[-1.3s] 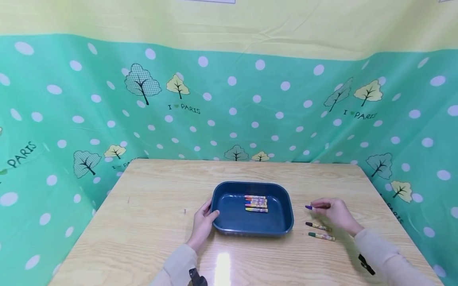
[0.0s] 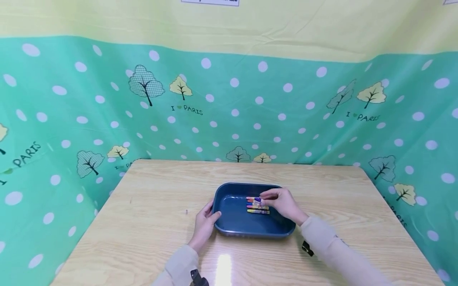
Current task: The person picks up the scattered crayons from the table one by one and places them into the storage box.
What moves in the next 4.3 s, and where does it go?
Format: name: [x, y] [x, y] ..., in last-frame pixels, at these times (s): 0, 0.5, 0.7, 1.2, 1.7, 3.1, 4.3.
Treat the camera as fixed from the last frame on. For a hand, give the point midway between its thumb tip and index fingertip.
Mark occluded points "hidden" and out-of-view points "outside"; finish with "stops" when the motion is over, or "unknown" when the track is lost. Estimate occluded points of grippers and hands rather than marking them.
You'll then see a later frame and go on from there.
dark blue crayon: [263, 200] [258, 207] stops
black crayon: [323, 228] [323, 228] [323, 228] [323, 228] [323, 228] [321, 227] [280, 206]
right hand: [259, 200] [253, 207] [253, 207] [253, 204] [275, 201] [316, 227] [275, 205]

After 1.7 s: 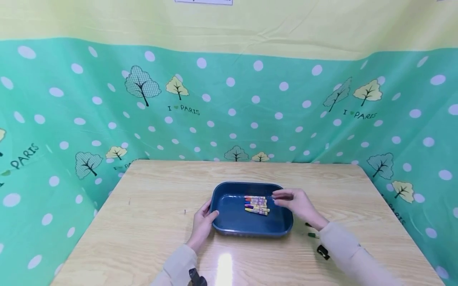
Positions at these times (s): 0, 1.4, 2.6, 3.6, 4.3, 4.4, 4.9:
black crayon: [310, 225] [317, 226] [275, 204] [257, 210] [255, 231] stops
right hand: [272, 200] [314, 226] [272, 204] [253, 211] [253, 208] [254, 205] [276, 201]

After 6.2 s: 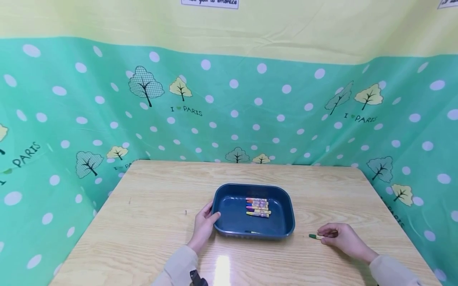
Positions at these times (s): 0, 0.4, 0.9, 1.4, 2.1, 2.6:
green crayon: [322, 238] [321, 233] [299, 212] [267, 210] [259, 214] [259, 222]
right hand: [318, 239] [317, 233] [295, 212] [262, 211] [254, 212] [254, 211]

